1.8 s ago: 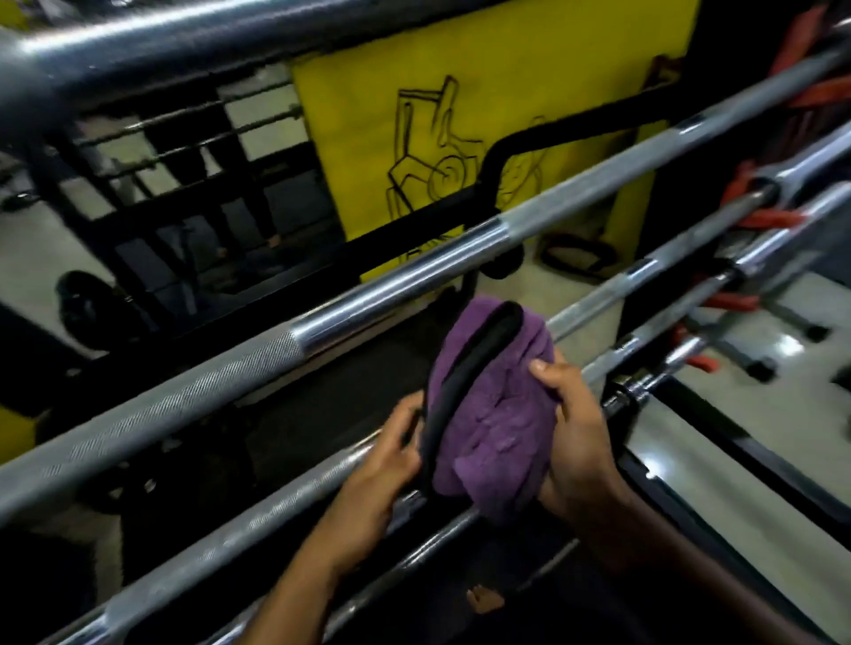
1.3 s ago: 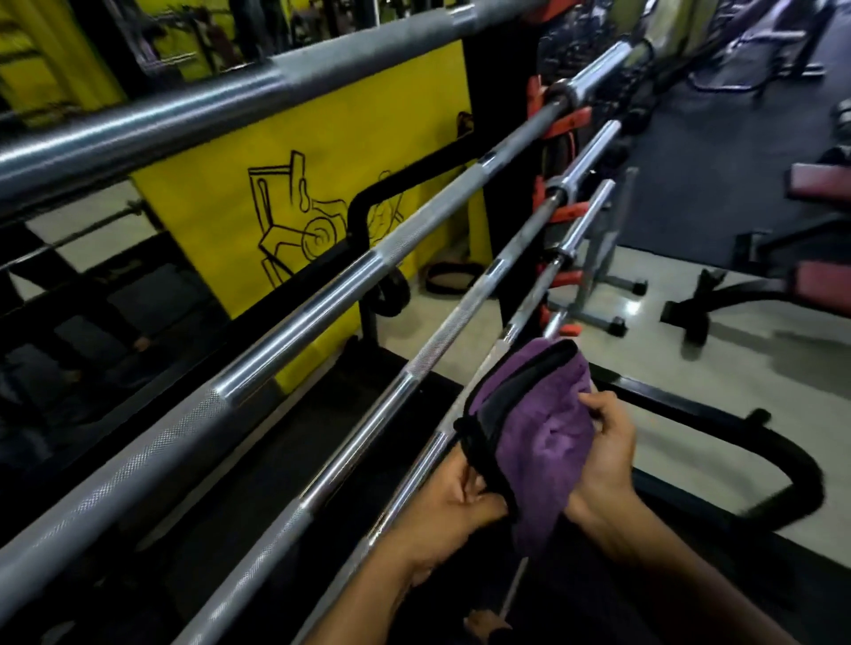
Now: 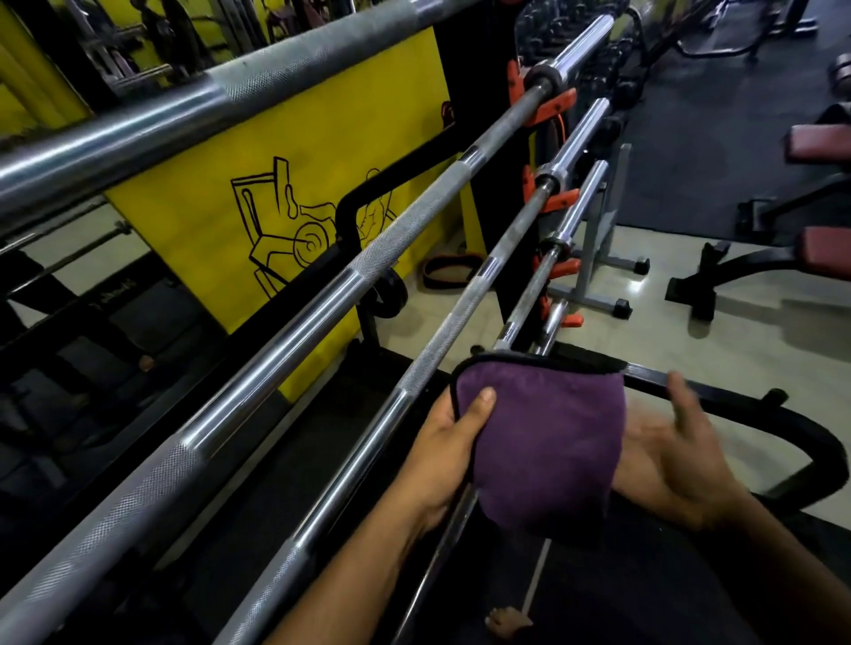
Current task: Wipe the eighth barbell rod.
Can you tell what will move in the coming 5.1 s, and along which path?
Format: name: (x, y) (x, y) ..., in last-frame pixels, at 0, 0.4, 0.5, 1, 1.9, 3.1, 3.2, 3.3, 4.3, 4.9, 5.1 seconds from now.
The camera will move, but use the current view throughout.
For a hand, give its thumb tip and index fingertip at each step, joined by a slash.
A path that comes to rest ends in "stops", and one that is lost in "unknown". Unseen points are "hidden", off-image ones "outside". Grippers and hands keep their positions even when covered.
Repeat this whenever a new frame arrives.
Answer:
purple cleaning cloth with black edging: (543, 439) (542, 465) (549, 443) (516, 377) (476, 295) (434, 389) (426, 384) (414, 383) (327, 488) (266, 588) (262, 596)
left hand: (504, 393)/(512, 377) (585, 410)/(583, 374) (563, 397)/(558, 338) (378, 458)/(407, 395) (369, 465)/(403, 399) outside/(275, 563) outside/(265, 586) outside/(260, 596) outside/(258, 598) outside outside

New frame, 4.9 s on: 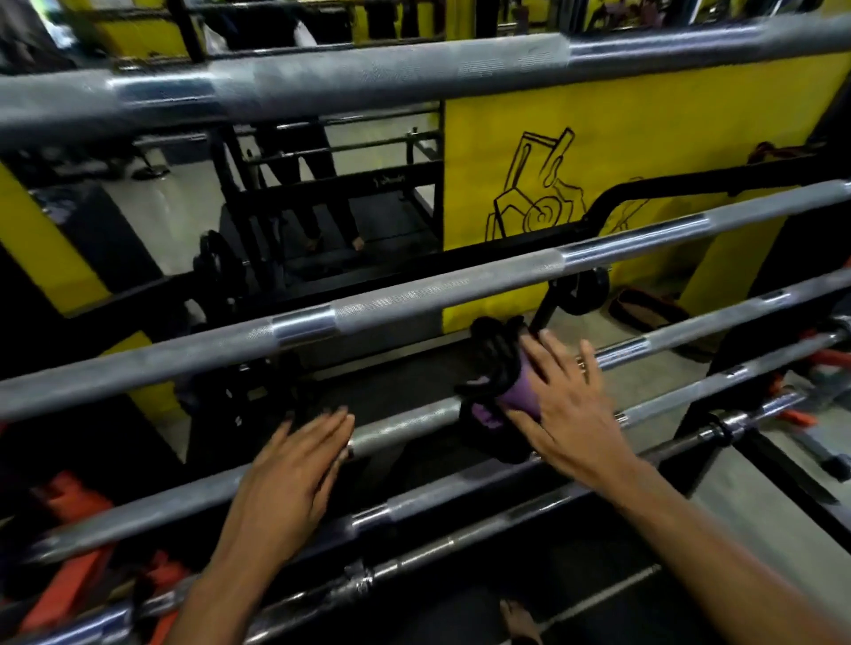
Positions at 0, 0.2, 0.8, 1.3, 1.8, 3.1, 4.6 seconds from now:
purple cleaning cloth with black edging: (505, 388) (491, 394) (457, 408) (368, 433) (438, 412) (303, 473) (261, 477)
left hand: (342, 453)/(351, 420) (302, 463)/(299, 425) (291, 464)/(292, 425) (290, 463)/(290, 424) (290, 460)/(289, 424) (77, 532)/(64, 491) (25, 556)/(19, 503)
right hand: (510, 402)/(521, 352) (484, 393)/(508, 384) (458, 434)/(462, 385) (365, 463)/(376, 416) (419, 419)/(443, 397) (309, 494)/(295, 435) (249, 517)/(213, 454)

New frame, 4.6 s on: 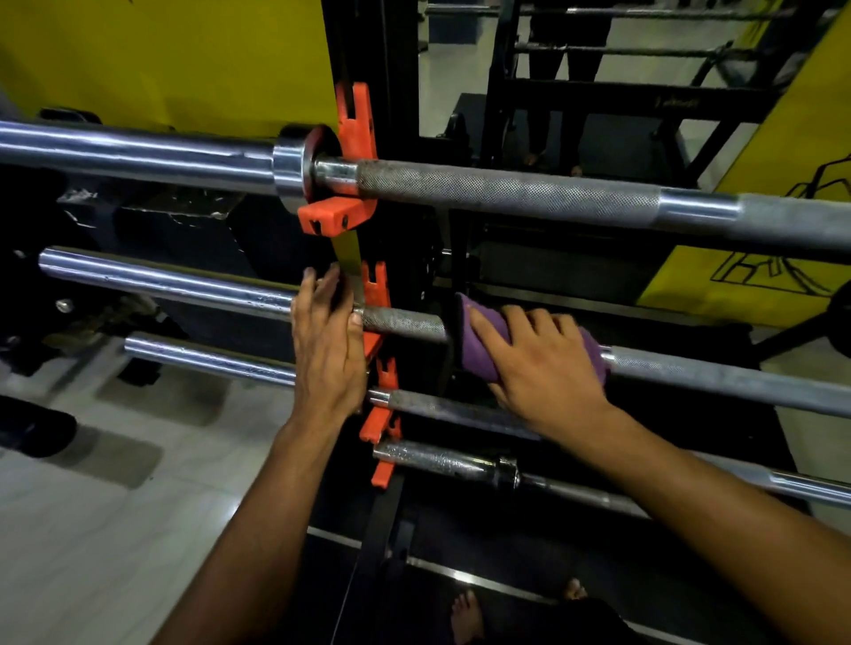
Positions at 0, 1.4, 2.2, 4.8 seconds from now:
purple cleaning cloth with black edging: (512, 346) outside outside (616, 529)
left hand: (350, 312)/(353, 273) outside outside (498, 376)/(558, 354)
right hand: (488, 373)/(482, 305) outside outside (656, 592)/(632, 564)

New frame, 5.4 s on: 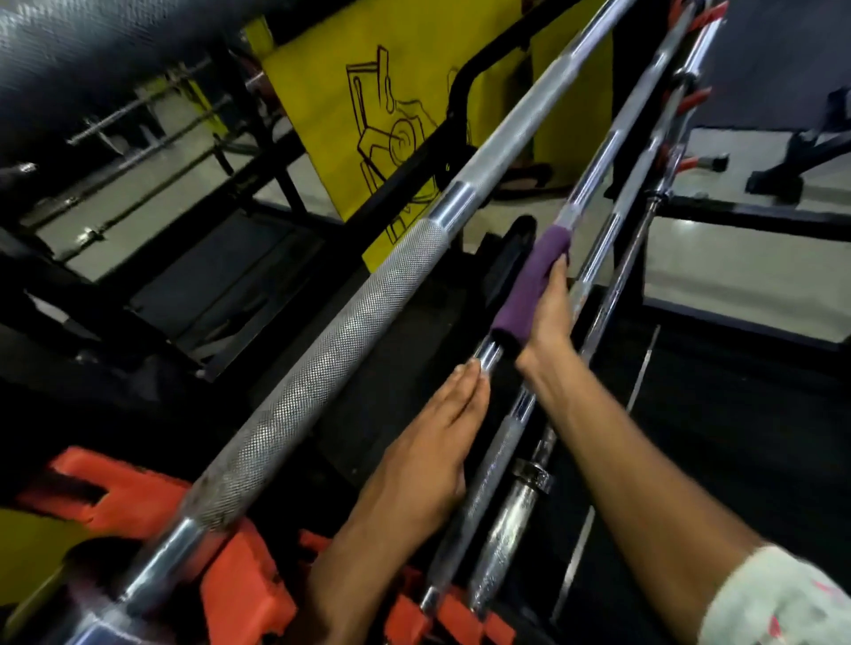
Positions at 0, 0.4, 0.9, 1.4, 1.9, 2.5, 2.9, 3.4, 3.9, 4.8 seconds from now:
purple cleaning cloth with black edging: (528, 282) (551, 222) (524, 272) (524, 294) (488, 331) (466, 366) (410, 470) (485, 340) (463, 557) outside
left hand: (440, 447)/(481, 369) (439, 440)/(482, 368) (445, 437)/(481, 367) (447, 433)/(481, 370) outside/(368, 573) outside/(324, 603) outside/(298, 623) outside/(297, 623) outside outside
right hand: (546, 258)/(507, 265) (585, 186)/(551, 208) (552, 221)/(528, 239) (547, 268)/(514, 277) (500, 298)/(472, 315) (484, 314)/(468, 335) (424, 418)/(407, 433) (493, 297)/(476, 320) (431, 517)/(449, 522) outside/(325, 630)

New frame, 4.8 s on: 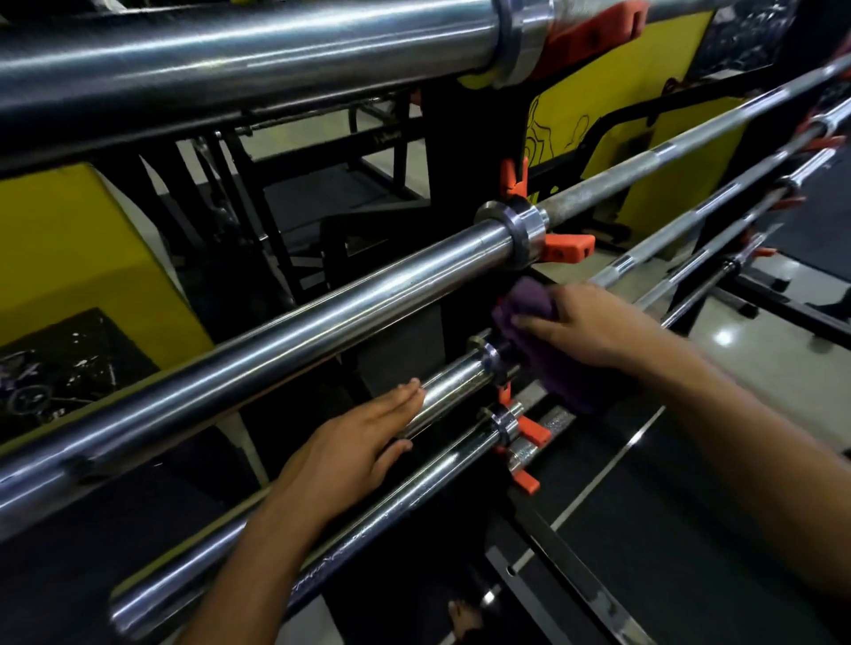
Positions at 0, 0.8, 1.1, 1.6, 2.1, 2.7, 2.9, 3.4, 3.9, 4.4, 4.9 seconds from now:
purple cleaning cloth with black edging: (548, 346) (524, 443) (496, 410) (538, 420) (464, 358) (514, 388) (546, 465) (459, 386) (439, 415) (402, 433) (434, 412)
left hand: (406, 448)/(423, 389) (404, 445)/(422, 390) (405, 443)/(422, 388) (405, 441)/(420, 387) (407, 444)/(423, 388) (408, 437)/(424, 383) (407, 438)/(425, 382) (331, 506)/(349, 446) (326, 501)/(345, 445) (325, 501)/(343, 445) (332, 501)/(346, 438)
right hand: (517, 320)/(539, 318) (541, 407)/(524, 404) (531, 377)/(506, 383) (549, 375)/(540, 381) (428, 356)/(448, 349) (516, 385)/(509, 375) (563, 429)/(552, 417) (427, 375)/(450, 367) (436, 421)/(444, 380) (390, 435)/(397, 397) (386, 384)/(414, 379)

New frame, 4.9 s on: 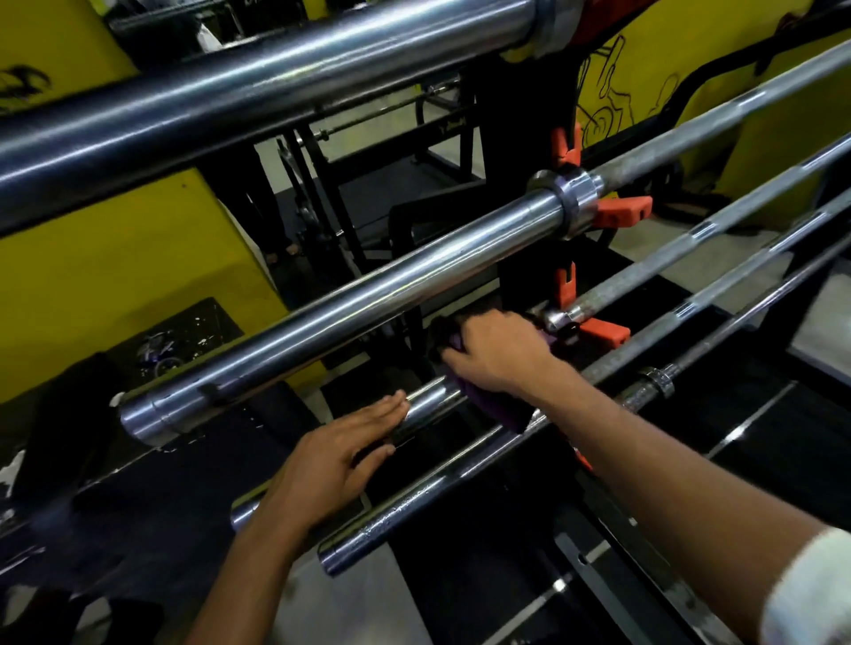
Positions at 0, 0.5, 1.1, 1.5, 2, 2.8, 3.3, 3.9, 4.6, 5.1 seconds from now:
purple cleaning cloth with black edging: (489, 379) (542, 404) (517, 499) (493, 516) (341, 432) (383, 439) (346, 445) (333, 478) (229, 563) (358, 630)
left hand: (396, 447)/(407, 396) (557, 473)/(512, 403) (479, 470)/(499, 455) (284, 522)/(314, 465) (283, 523)/(306, 481) (275, 536)/(303, 488) (161, 446)/(206, 351) (209, 402)/(242, 340) (215, 406)/(242, 351) (328, 602)/(355, 557)
right hand: (444, 351)/(471, 349) (546, 391)/(542, 376) (528, 531)/(526, 469) (503, 450)/(495, 443) (320, 456)/(345, 422) (358, 411)/(361, 413) (300, 461)/(325, 445) (296, 435)/(342, 438) (196, 543)/(210, 529) (352, 567)/(352, 569)

